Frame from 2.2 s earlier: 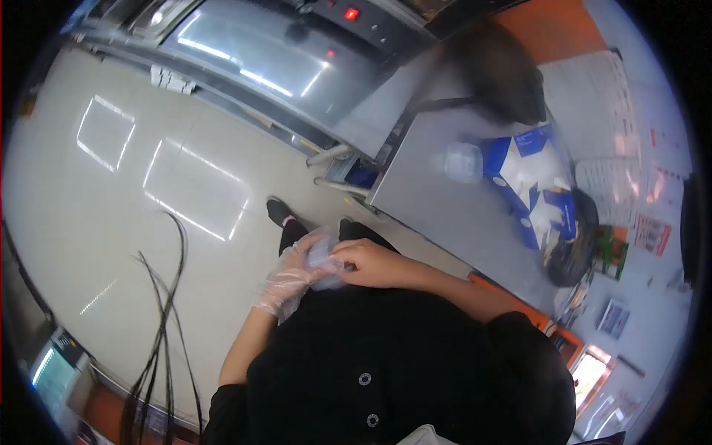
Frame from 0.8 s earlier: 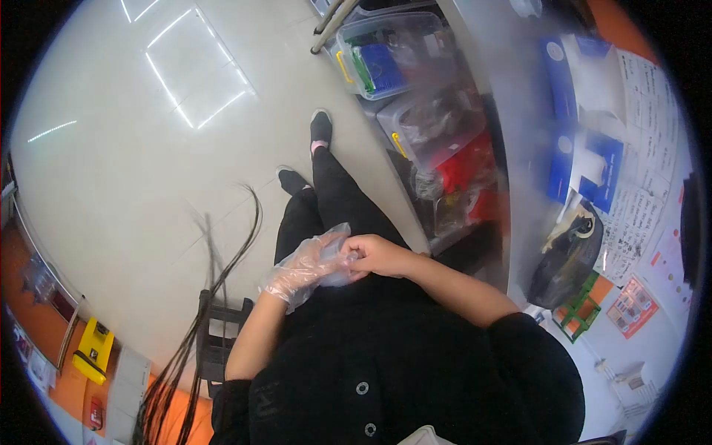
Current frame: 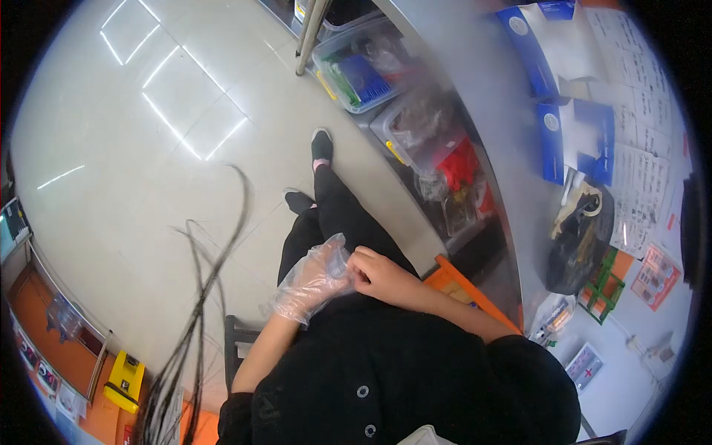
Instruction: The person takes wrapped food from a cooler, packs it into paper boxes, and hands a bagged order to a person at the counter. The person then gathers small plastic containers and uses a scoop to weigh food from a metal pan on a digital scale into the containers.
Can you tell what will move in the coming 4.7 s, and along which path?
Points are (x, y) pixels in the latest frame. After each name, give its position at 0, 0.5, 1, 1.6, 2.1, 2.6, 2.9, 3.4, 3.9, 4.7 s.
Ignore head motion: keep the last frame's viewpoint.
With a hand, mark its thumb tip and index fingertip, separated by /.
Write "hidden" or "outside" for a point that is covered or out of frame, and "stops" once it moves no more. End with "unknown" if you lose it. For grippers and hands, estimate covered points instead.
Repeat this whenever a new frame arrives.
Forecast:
stack of small clear plastic containers: (337, 274) (332, 272) (276, 244) (288, 214) (295, 191) (299, 166) (367, 93) (347, 49) stops
small clear plastic container: hidden (402, 199) (527, 76) hidden hidden hidden hidden hidden hidden hidden
plastic sleeve of clear lids: hidden hidden hidden hidden hidden hidden hidden hidden (383, 45) (365, 69)
left hand: (351, 275)/(340, 241) (337, 270)/(325, 240) (264, 233)/(258, 219) (270, 204)/(274, 202) (276, 183)/(284, 182) (283, 154)/(289, 160) (347, 91)/(333, 70) (351, 73)/(347, 59) (346, 78)/(346, 67) (359, 71)/(346, 60)
right hand: (355, 278)/(356, 272) (424, 208)/(425, 199) (501, 109)/(510, 96) (361, 52)/(361, 46) (397, 27)/(399, 28) (386, 34)/(391, 33) (378, 42)/(381, 38) (380, 43)/(381, 36) (388, 44)/(384, 35) (374, 78)/(382, 59)

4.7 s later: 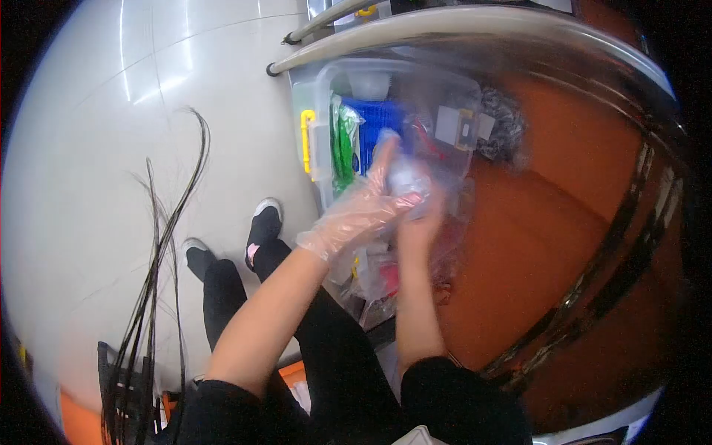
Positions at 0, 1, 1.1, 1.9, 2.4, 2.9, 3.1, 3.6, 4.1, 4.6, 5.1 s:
small clear plastic container: hidden hidden hidden (592, 357) (592, 357) (592, 357) (592, 357) (586, 374) hidden hidden hidden
plastic sleeve of clear lids: (409, 178) (404, 222) (402, 220) hidden hidden hidden hidden hidden hidden hidden hidden
small clear square lid: hidden hidden hidden outside (597, 390) (575, 392) (576, 400) (580, 397) (580, 397) (580, 397) hidden
left hand: (409, 192)/(392, 141) (418, 229)/(412, 175) (410, 223)/(408, 178) outside/(259, 420) unknown
right hand: (409, 194)/(442, 169) (438, 232)/(433, 184) (454, 224)/(439, 184) outside (582, 420)/(595, 389) (554, 425)/(565, 397) (550, 430)/(569, 410) (570, 404)/(573, 399) unknown

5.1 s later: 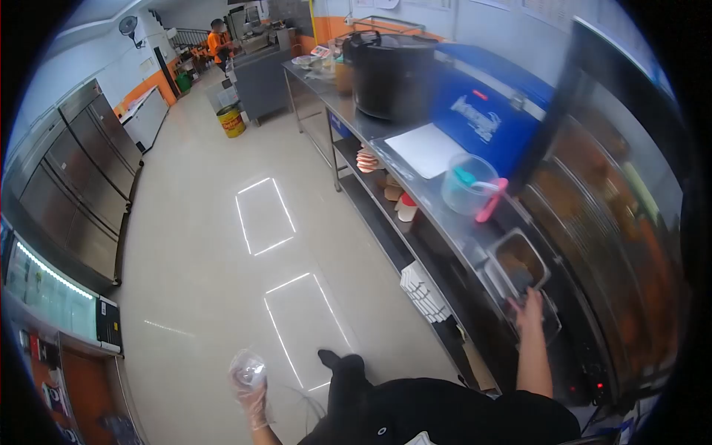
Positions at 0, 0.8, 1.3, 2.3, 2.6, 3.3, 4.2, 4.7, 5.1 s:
small clear plastic container: (249, 367) (235, 152) (177, 172) (272, 59) (274, 57) (280, 51) (312, 44) (331, 41) (331, 41)
small clear plastic container: (248, 370) (236, 159) (175, 182) (272, 64) (286, 61) (281, 55) (286, 58) stops
metal pan of brown food: (516, 265) (336, 157) (271, 98) (294, 59) stops
gray measuring scoop: (521, 279) (332, 149) (272, 93) (294, 60) stops
left hand: (261, 372)/(238, 365) (238, 152)/(231, 147) (186, 168)/(177, 170) (271, 59)/(270, 57) (280, 57)/(284, 54) (276, 53)/(282, 48) (286, 55)/(289, 55) stops
right hand: (528, 288)/(528, 286) (353, 162)/(354, 163) (280, 95)/(280, 96) (295, 62)/(297, 63) (291, 54)/(296, 52) (277, 49)/(278, 47) (304, 40)/(305, 39) (325, 39)/(326, 37) (318, 50)/(321, 51)

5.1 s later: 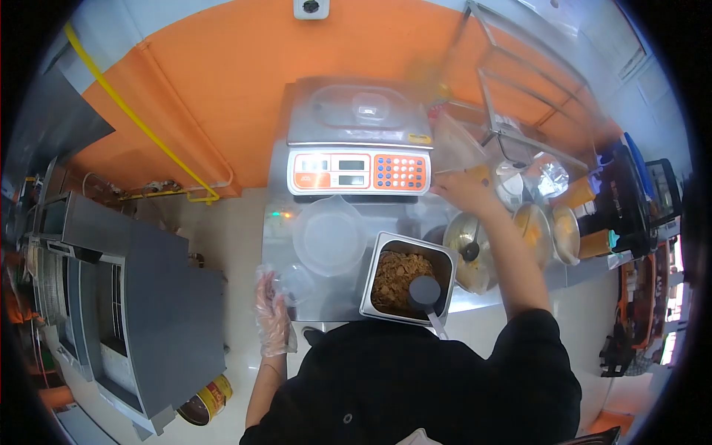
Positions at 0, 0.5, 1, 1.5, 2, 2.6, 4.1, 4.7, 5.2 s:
gray measuring scoop: (424, 290) (424, 290) (424, 290) (424, 290) (424, 289) (408, 291) (399, 287) (420, 258) (412, 259)
left hand: (282, 293)/(263, 273) (282, 293)/(266, 272) (281, 293)/(268, 275) (261, 292)/(247, 275) (360, 295)/(358, 267) (376, 304)/(375, 276) (381, 304)/(380, 274) (385, 312)/(380, 274) (390, 320)/(387, 283)
right hand: (437, 192)/(437, 185) (435, 202)/(423, 181) (432, 198)/(421, 174) (439, 192)/(431, 176) (442, 341)/(440, 320) (439, 317)/(437, 311) (420, 325)/(418, 317) (427, 287)/(429, 285) (422, 280)/(422, 279)

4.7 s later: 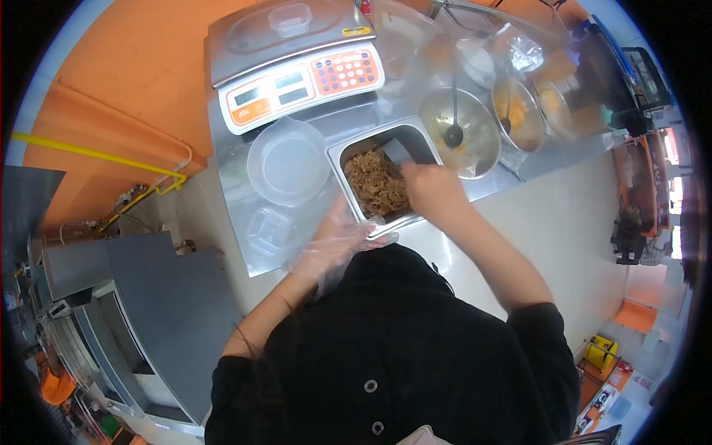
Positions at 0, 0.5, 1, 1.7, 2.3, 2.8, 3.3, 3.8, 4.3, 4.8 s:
metal pan of brown food: (387, 176) (387, 178) (389, 180) (387, 179) (388, 181) (388, 181) (388, 181) (390, 182) (395, 172) (398, 155)
gray measuring scoop: (395, 155) (387, 158) (375, 176) (393, 156) (390, 154) (402, 150) (392, 160) (393, 162) (388, 164) (385, 168)
left hand: (371, 225)/(353, 184) (380, 233)/(364, 192) (382, 235)/(366, 195) (357, 236)/(340, 199) (300, 222)/(300, 202) (290, 225)/(290, 206) (347, 220)/(322, 188) (356, 176)/(340, 162) (371, 215)/(364, 206) (386, 200)/(384, 186)
right hand: (412, 183)/(413, 180) (404, 176)/(403, 176) (394, 180)/(393, 179) (429, 174)/(421, 166) (435, 172)/(431, 165) (450, 187)/(435, 173) (421, 189)/(419, 179) (419, 181)/(419, 172) (408, 183)/(400, 165) (403, 188)/(405, 173)

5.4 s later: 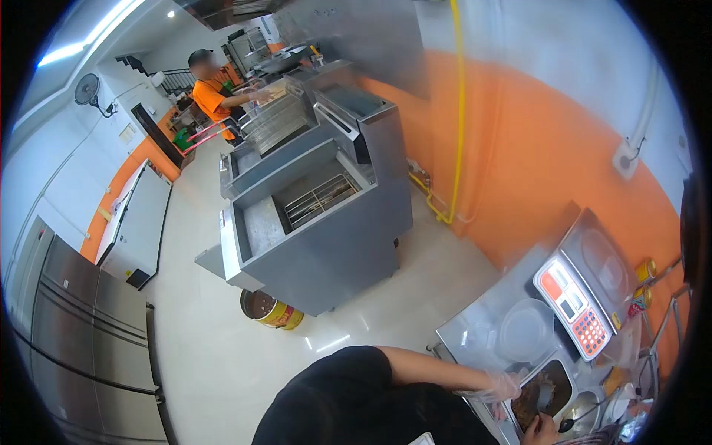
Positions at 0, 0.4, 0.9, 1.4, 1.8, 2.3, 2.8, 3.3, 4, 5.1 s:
gray measuring scoop: (540, 397) (540, 400) (534, 399) (546, 396) (545, 395) (536, 387) (539, 386) (534, 382) (551, 384) (538, 389)
left hand: (512, 401)/(512, 399) (514, 401)/(509, 400) (515, 400)/(514, 397) (504, 415)/(511, 400) (502, 392)/(509, 378) (504, 392)/(508, 381) (505, 389)/(509, 381) (500, 388)/(509, 379) (502, 385)/(508, 376) (504, 396)/(516, 381)
right hand: (536, 416)/(542, 413) (537, 420)/(542, 414) (532, 420)/(536, 416) (537, 420)/(542, 415) (537, 416)/(538, 417) (535, 405)/(534, 406) (533, 404)/(533, 406) (531, 400)/(530, 402) (544, 407)/(546, 405) (533, 410)/(533, 412)

